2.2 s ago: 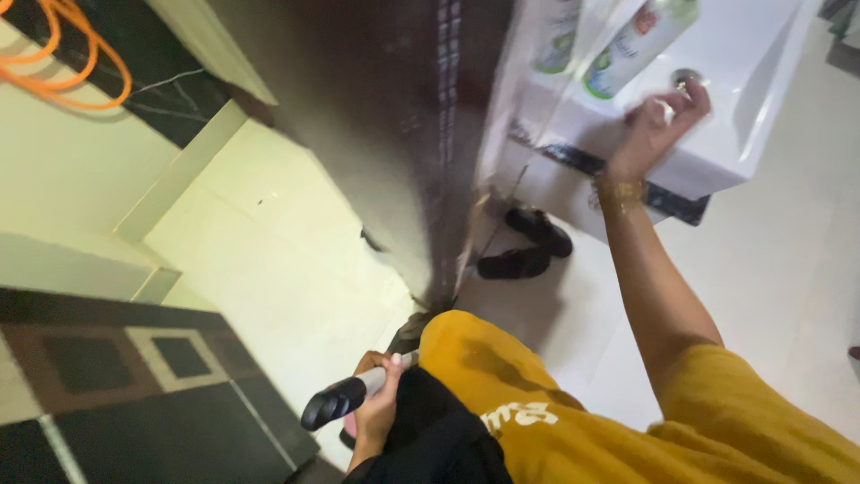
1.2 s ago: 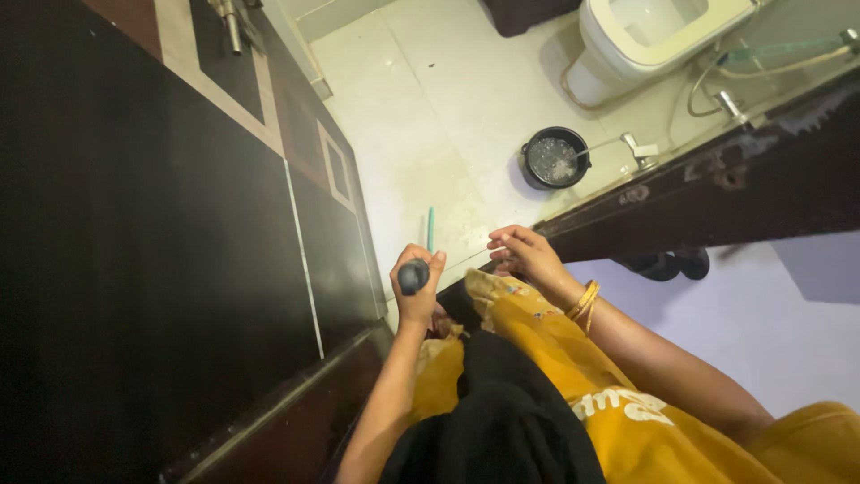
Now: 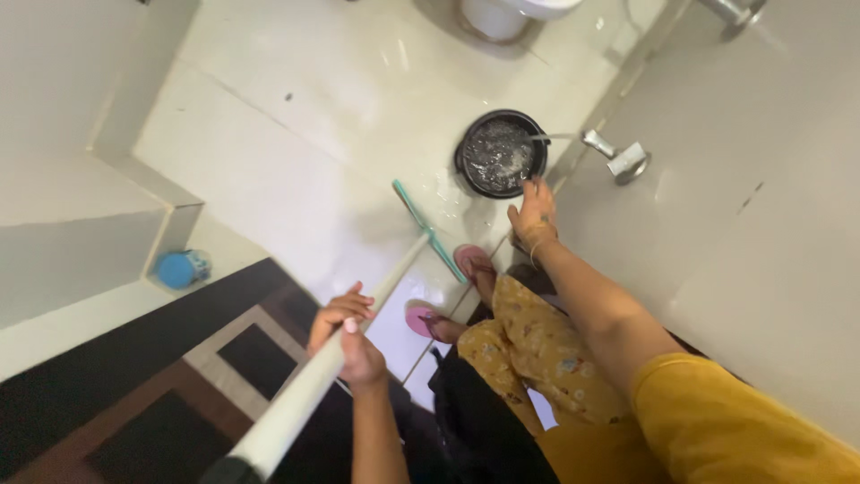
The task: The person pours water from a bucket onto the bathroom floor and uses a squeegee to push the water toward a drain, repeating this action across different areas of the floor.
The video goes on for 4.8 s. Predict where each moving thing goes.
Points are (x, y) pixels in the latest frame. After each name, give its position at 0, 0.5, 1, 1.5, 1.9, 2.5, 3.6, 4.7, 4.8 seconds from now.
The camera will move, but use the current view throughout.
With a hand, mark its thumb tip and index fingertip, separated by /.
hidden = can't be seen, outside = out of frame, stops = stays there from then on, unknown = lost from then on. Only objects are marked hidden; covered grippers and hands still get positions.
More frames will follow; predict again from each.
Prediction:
teal floor squeegee with white handle: (376, 296) (367, 264) (363, 266) (360, 285) (334, 347) (287, 431) (347, 327) (332, 201) (335, 198)
black plastic bucket: (501, 153) (501, 153) (501, 153) (498, 149) (441, 222) (310, 261) (435, 184) (478, 174) (485, 162)
left hand: (352, 316)/(360, 318) (333, 267)/(335, 266) (288, 335)/(304, 331) (293, 373)/(308, 368) (313, 425)/(313, 423) (296, 471)/(288, 476) (340, 347)/(337, 355) (235, 236)/(230, 237) (235, 223)/(230, 224)
right hand: (511, 209)/(523, 183) (544, 202)/(545, 170) (480, 208)/(486, 171) (511, 186)/(511, 187) (463, 223)/(468, 224) (357, 254)/(355, 257) (422, 173)/(417, 174) (509, 173)/(500, 161) (507, 171)/(506, 159)

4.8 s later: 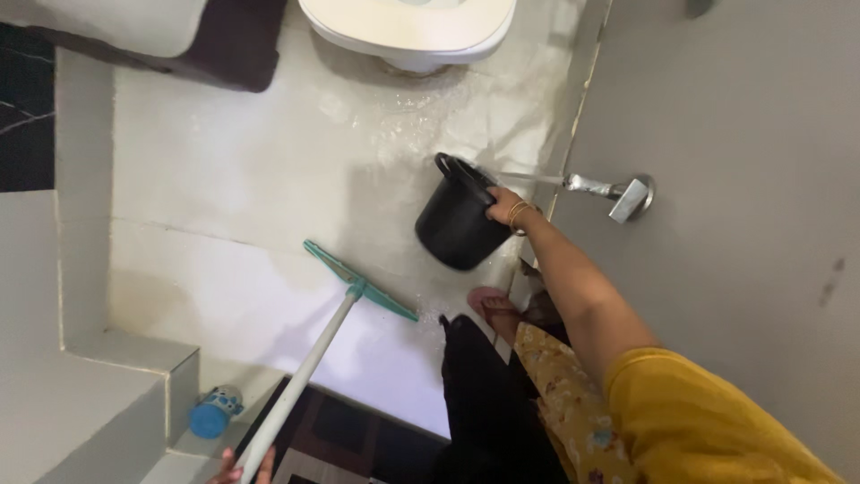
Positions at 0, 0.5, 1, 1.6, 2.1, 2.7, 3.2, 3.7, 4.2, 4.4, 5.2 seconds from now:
teal floor squeegee with white handle: (316, 354) (298, 338) (296, 371) (301, 423) (190, 372) (114, 310) (211, 477) (267, 354) outside (459, 460) outside
black plastic bucket: (464, 215) (505, 179) stops
dark door with metal handle: (349, 441) (349, 441) (349, 441) (349, 441) outside outside outside outside outside outside (660, 425)
left hand: (212, 451)/(208, 451) (233, 373)/(232, 381) (267, 395)/(261, 401) outside outside outside (296, 483)/outside (436, 462)/outside outside outside outside
right hand: (491, 215)/(485, 201) (504, 213)/(494, 201) (483, 245)/(476, 237) (295, 446)/(312, 428) (294, 330)/(261, 317) (118, 184)/(103, 214) (193, 389)/(198, 401) (222, 229)/(227, 265) (427, 450)/(415, 452) (467, 392)/(452, 402) (452, 437)/(437, 439)

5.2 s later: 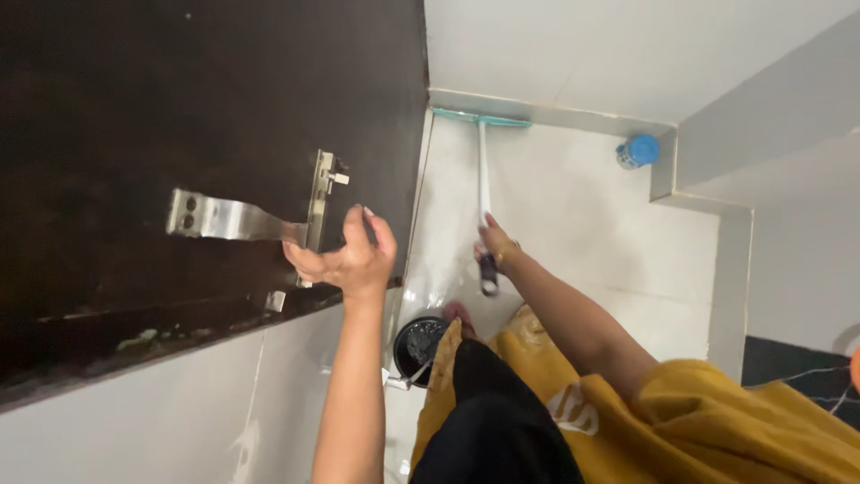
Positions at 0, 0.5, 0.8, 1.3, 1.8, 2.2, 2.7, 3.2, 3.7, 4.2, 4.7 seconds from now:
teal floor squeegee with white handle: (484, 186) (501, 186) (579, 273) (613, 204) (716, 205) (729, 249) (717, 246) (719, 257) (717, 244) (700, 199) (711, 243)
small jar with blue lid: (638, 151) (638, 151) (638, 151) (638, 151) (638, 151) (650, 207) stops
left hand: (366, 217)/(356, 216) (355, 214)/(348, 214) (366, 226)/(350, 216) (544, 245)/(540, 208) (633, 232)/(630, 203) (656, 240)/(654, 215) (653, 254)/(650, 230) (655, 261)/(652, 239) (673, 258)/(674, 233) (639, 275)/(633, 251) (649, 265)/(643, 242)
right hand: (485, 235)/(490, 221) (504, 236)/(507, 220) (615, 352)/(612, 331) (655, 289)/(637, 265) (772, 305)/(750, 269) (777, 354)/(747, 313) (759, 359)/(733, 316) (754, 372)/(736, 325) (739, 333)/(727, 289) (709, 270)/(697, 237) (745, 345)/(728, 302)

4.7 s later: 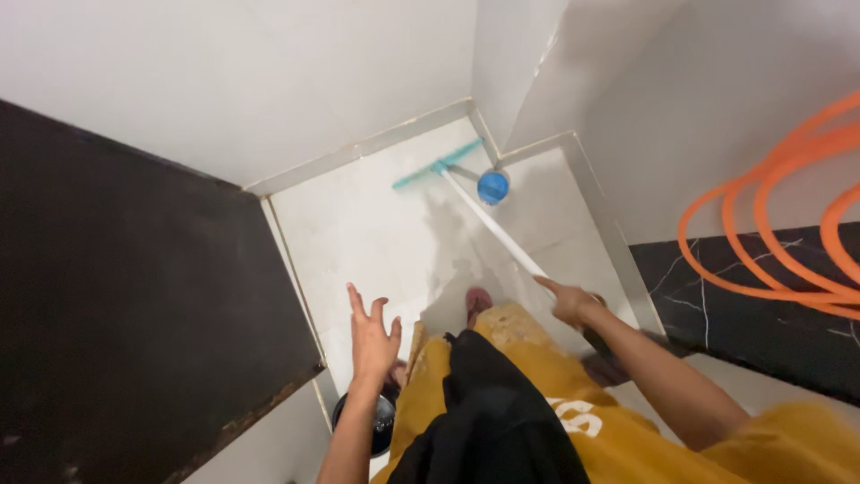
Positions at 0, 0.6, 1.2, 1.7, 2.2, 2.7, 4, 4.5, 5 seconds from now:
teal floor squeegee with white handle: (497, 231) (513, 269) (494, 283) (452, 232) (377, 243) (326, 274) (476, 248) (560, 330) (601, 299)
left hand: (397, 318)/(385, 299) (397, 360)/(387, 338) (372, 372)/(366, 352) (364, 371)/(354, 352) (358, 391)/(346, 373) (322, 468)/(306, 453) (366, 382)/(359, 364) (385, 356)/(377, 339) (442, 297)/(436, 280)
right hand: (562, 311)/(538, 275) (566, 361)/(550, 319) (551, 380)/(536, 334) (500, 312)/(487, 275) (441, 313)/(423, 287) (377, 325)/(373, 311) (533, 321)/(527, 297) (609, 429)/(603, 400) (659, 382)/(650, 350)

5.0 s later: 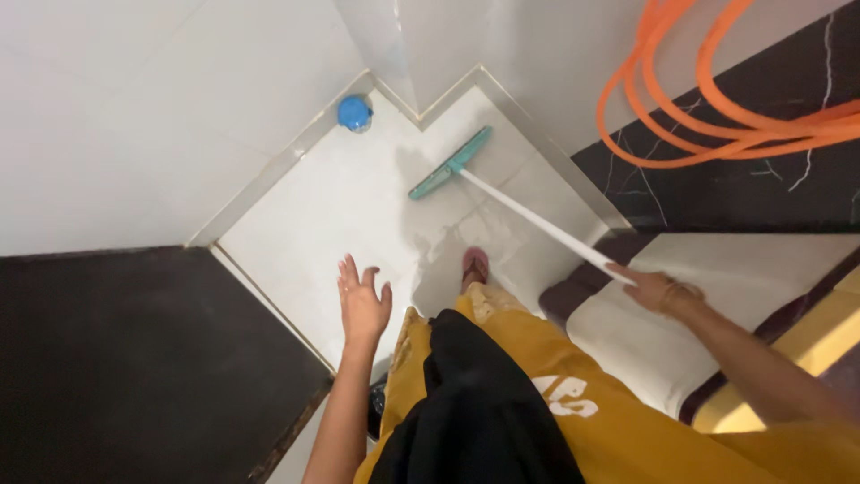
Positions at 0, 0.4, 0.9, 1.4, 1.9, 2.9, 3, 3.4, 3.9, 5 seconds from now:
teal floor squeegee with white handle: (542, 223) (541, 192) (526, 193) (460, 321) (466, 280) (456, 205) (451, 228) (420, 245) (335, 323) (414, 337)
left hand: (386, 285)/(376, 271) (402, 267)/(394, 251) (399, 205)/(400, 188) (367, 155)/(380, 142) (407, 184)/(423, 173) (262, 190)/(269, 176) (259, 176)/(268, 162) (263, 122)/(275, 113) (288, 157)/(303, 155) (367, 223)/(383, 226)
right hand: (616, 279)/(600, 253) (625, 239)/(611, 215) (586, 228)/(579, 209) (422, 392)/(446, 379) (420, 344)/(444, 336) (384, 240)/(400, 234) (381, 281)/(394, 272) (324, 300)/(343, 292) (197, 357)/(222, 357) (305, 375)/(320, 379)

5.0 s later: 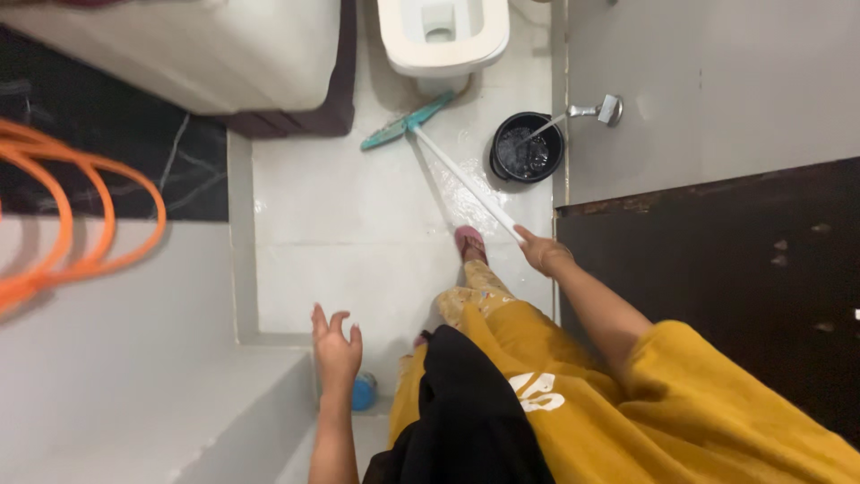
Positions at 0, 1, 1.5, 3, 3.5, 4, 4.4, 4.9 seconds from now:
teal floor squeegee with white handle: (468, 186) (586, 113) stops
maroon and yellow washing machine: (215, 60) (215, 60) (215, 60) outside outside outside outside (166, 183)
left hand: (354, 325)/(346, 313) (261, 147)/(256, 140) (169, 49)/(171, 39) (187, 58)/(176, 22) (185, 12)/outside outside outside (353, 344)/(332, 345)
right hand: (527, 247)/(524, 231) (466, 123)/(463, 101) (175, 11)/outside (282, 41)/outside outside outside outside (517, 59)/(510, 41)

